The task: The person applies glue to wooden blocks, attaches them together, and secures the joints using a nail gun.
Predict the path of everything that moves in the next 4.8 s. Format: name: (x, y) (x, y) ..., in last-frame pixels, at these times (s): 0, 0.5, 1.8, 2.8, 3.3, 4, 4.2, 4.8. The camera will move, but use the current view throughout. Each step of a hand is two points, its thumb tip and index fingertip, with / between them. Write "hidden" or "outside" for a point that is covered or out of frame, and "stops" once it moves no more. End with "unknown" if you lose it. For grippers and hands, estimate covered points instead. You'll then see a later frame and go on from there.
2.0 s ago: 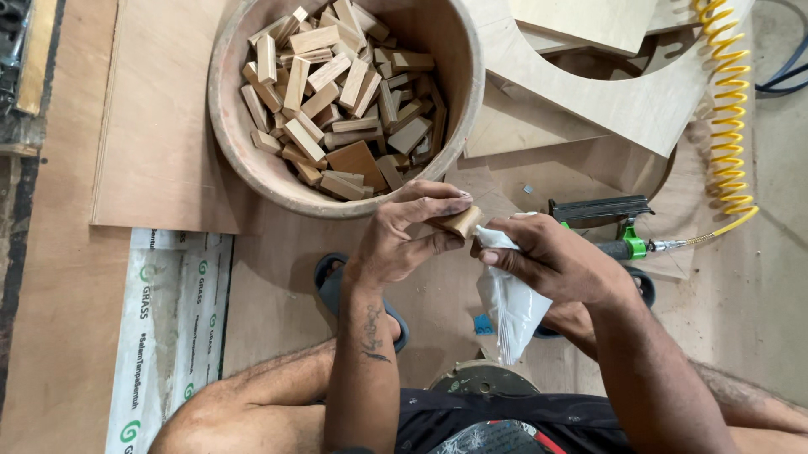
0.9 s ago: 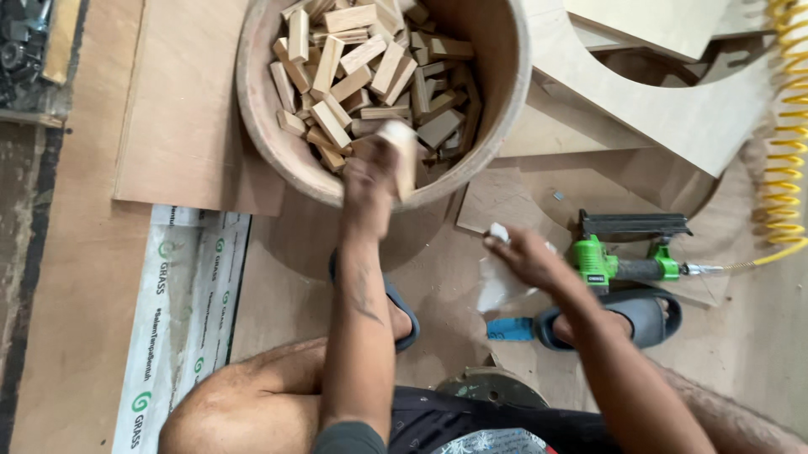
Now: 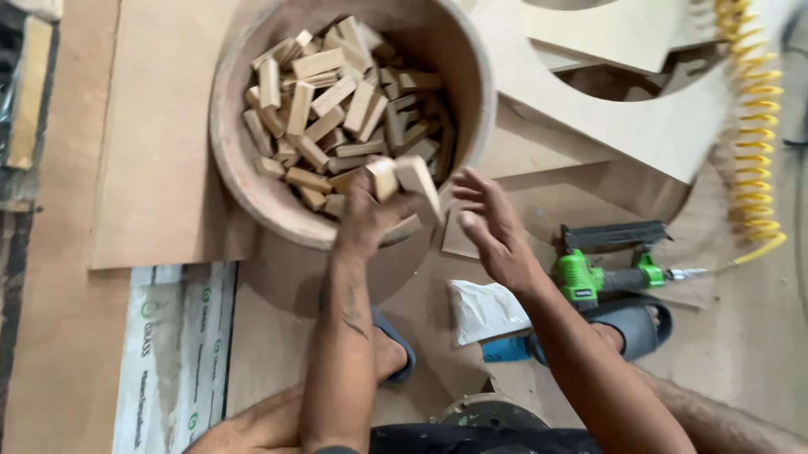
small plywood block: (384, 180) (506, 205) (510, 241) (508, 266) (512, 277) (519, 285) stops
small plywood block: (419, 188) (508, 248) (573, 262) (584, 281) (585, 289) stops
left hand: (427, 197)/(408, 171) (460, 218)/(474, 168) (522, 267)/(509, 221) (533, 297)/(521, 251) (534, 303)/(525, 258) (538, 308)/(532, 265) stops
right hand: (463, 219)/(461, 178) (497, 257)/(498, 244) (561, 279)/(563, 248) (566, 293)/(568, 273) (568, 300)/(571, 282) (576, 303)/(577, 288) (574, 301)/(576, 287) (568, 302)/(571, 289)

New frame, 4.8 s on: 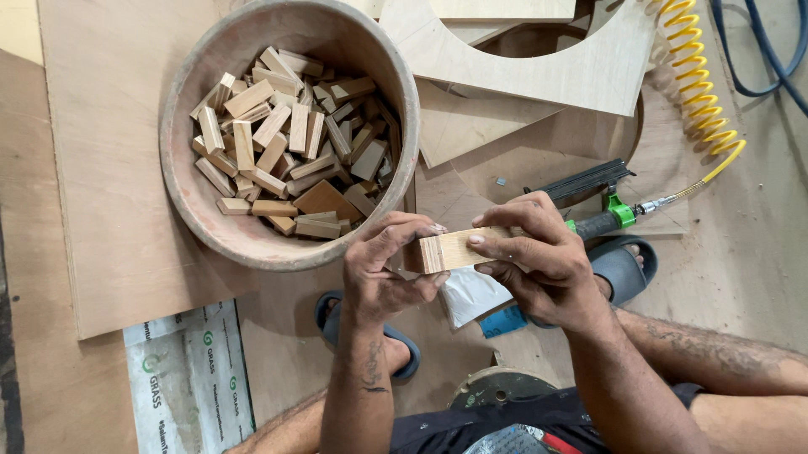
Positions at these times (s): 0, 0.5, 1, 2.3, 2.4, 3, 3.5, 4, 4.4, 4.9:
green pneumatic nail gun: (591, 207) (591, 207) (591, 207) (547, 217) (532, 209) (480, 202) (474, 202) (474, 205) (486, 205) (565, 217)
small plywood block: (425, 255) (427, 248) (435, 242) (455, 226) (455, 223) hidden hidden hidden hidden (441, 221)
small plywood block: (475, 247) (472, 242) (466, 235) hidden hidden hidden hidden hidden hidden (467, 216)
left hand: (450, 270)/(435, 235) (449, 260)/(436, 228) (454, 253)/(440, 224) (458, 230)/(452, 219) (459, 229)/(452, 219) (454, 219)/(455, 220) (457, 224)/(456, 220) (461, 223)/(458, 219) (463, 225)/(458, 220) (453, 220)/(445, 198)
right hand: (475, 261)/(469, 248) (470, 255)/(458, 236) (468, 252)/(460, 261) (560, 230)/(565, 217) (547, 230)/(558, 218) (504, 223)/(519, 215) (503, 223)/(512, 212) (509, 227)/(519, 219) (520, 228)/(523, 211) (578, 244)/(562, 204)

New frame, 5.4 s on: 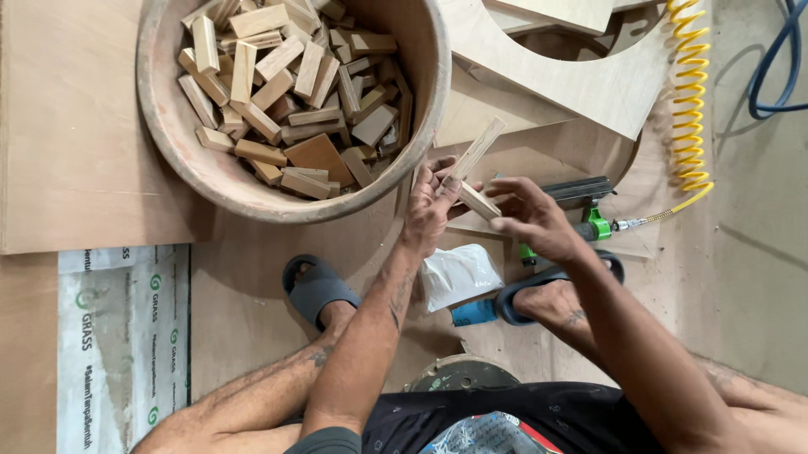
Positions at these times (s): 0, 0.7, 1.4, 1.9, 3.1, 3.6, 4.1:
white plastic glue bag: (460, 275) (460, 275) (475, 281) (476, 272) (470, 264) (475, 271) (474, 269)
small plywood block: (475, 201) (425, 151) (353, 154) (334, 157) (384, 191) (397, 202) (403, 208)
small plywood block: (476, 150) (447, 183) (404, 194) (372, 206) (373, 261) (385, 272) (394, 281)
left hand: (457, 177)/(452, 159) (429, 173)/(424, 145) (352, 168)/(352, 130) (330, 179)/(332, 142) (383, 198)/(395, 183) (400, 206)/(412, 192) (404, 204)/(419, 198)
right hand: (489, 226)/(488, 186) (501, 211)/(499, 203) (426, 278)/(438, 271) (436, 263)/(450, 256) (430, 227)/(439, 235) (436, 238)/(443, 243) (437, 234)/(441, 238)

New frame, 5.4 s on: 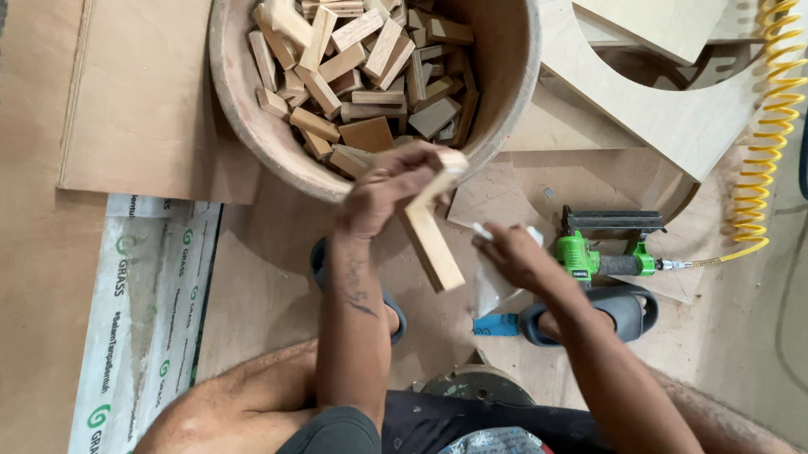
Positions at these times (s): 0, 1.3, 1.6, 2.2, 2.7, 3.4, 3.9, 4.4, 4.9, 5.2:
small plywood block: (437, 180) (343, 125) (454, 151) (497, 218) (497, 223) (493, 213) (485, 228) (467, 232) (509, 230) (494, 213)
small plywood block: (434, 248) (402, 189) (501, 238) (555, 301) (548, 312) (536, 304) (536, 320) (525, 320) (544, 328) (522, 293)
small plywood block: hidden (445, 120) (520, 183) (588, 238) (592, 239) (573, 232) (589, 241) (578, 249) (556, 248) (600, 233)
left hand: (430, 175)/(453, 160) (369, 139)/(367, 101) (517, 200)/(494, 148) (559, 249)/(529, 209) (555, 257)/(530, 201) (545, 239)/(522, 188) (536, 249)/(515, 208) (524, 249)/(493, 216) (542, 253)/(538, 219) (491, 211)/(509, 185)
right hand: (476, 246)/(483, 243) (456, 150)/(455, 119) (521, 218)/(530, 187) (677, 237)/(647, 199) (594, 263)/(626, 219) (604, 247)/(605, 227) (593, 263)/(645, 234) (602, 269)/(610, 274) (558, 271)/(591, 244) (615, 244)/(583, 214)

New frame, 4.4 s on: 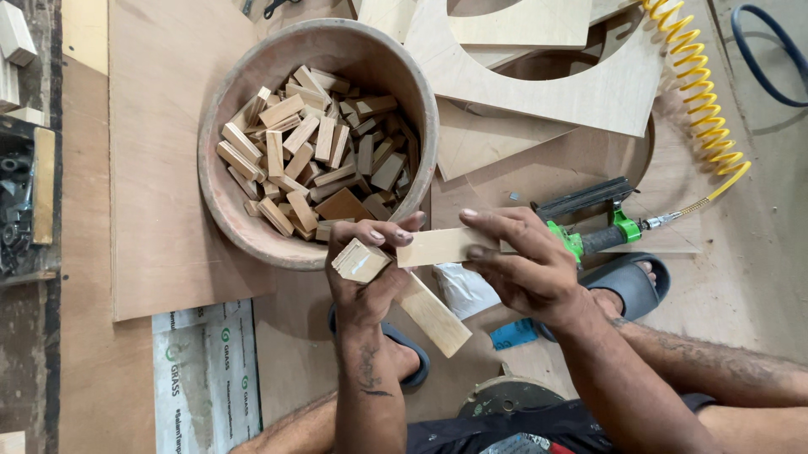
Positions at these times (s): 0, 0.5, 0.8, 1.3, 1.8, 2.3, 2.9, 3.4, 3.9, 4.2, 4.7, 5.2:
small plywood block: (361, 262) (388, 250) (393, 240) (412, 246) (415, 255) (416, 257) (420, 259) (449, 228) (483, 236) stops
small plywood block: (434, 317) (444, 318) (441, 296) (454, 280) (453, 282) (453, 281) hidden hidden hidden hidden hidden hidden
small plywood block: (446, 246) (457, 250) (478, 226) (470, 247) (472, 257) (472, 260) (476, 259) (484, 224) (495, 237) (495, 239) hidden hidden
left hand: (417, 260)/(376, 244) (424, 259)/(406, 235) (385, 240)/(401, 215) (420, 265)/(415, 227) (430, 276)/(419, 235) (432, 277)/(420, 238) (441, 279)/(425, 242) (465, 238)/(449, 214) (490, 245)/(483, 227) (488, 248)/(483, 228) stops
right hand: (467, 256)/(463, 257) (470, 268)/(480, 237) (489, 231)/(462, 216) (475, 267)/(466, 228) (477, 275)/(467, 243) (474, 277)/(467, 243) (481, 277)/(473, 243) (481, 238)/(476, 214) (489, 246)/(483, 226) (484, 245)/(486, 225) (491, 260)/(492, 243) (498, 248)/(504, 250)

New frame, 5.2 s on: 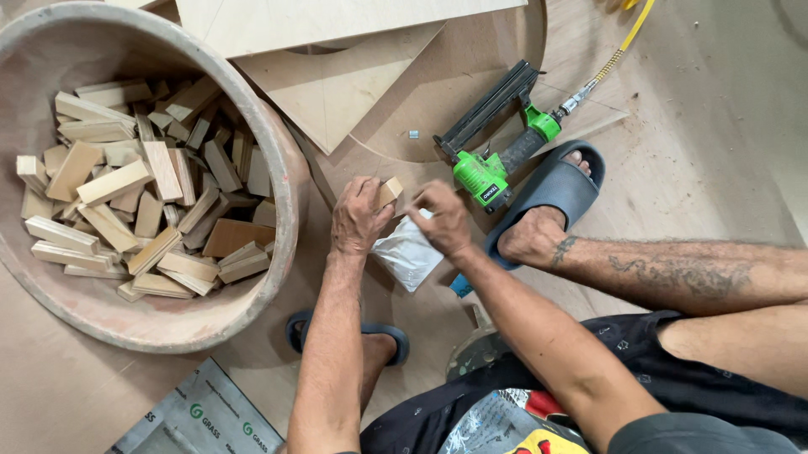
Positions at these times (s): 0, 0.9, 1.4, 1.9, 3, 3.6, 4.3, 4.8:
right hand: (406, 203)/(412, 203) (399, 200)/(388, 182) (396, 208)/(391, 195) (393, 210)/(389, 187) (394, 206)/(388, 184) (399, 213)/(395, 191) (414, 215)/(401, 200) (517, 172)/(488, 135)

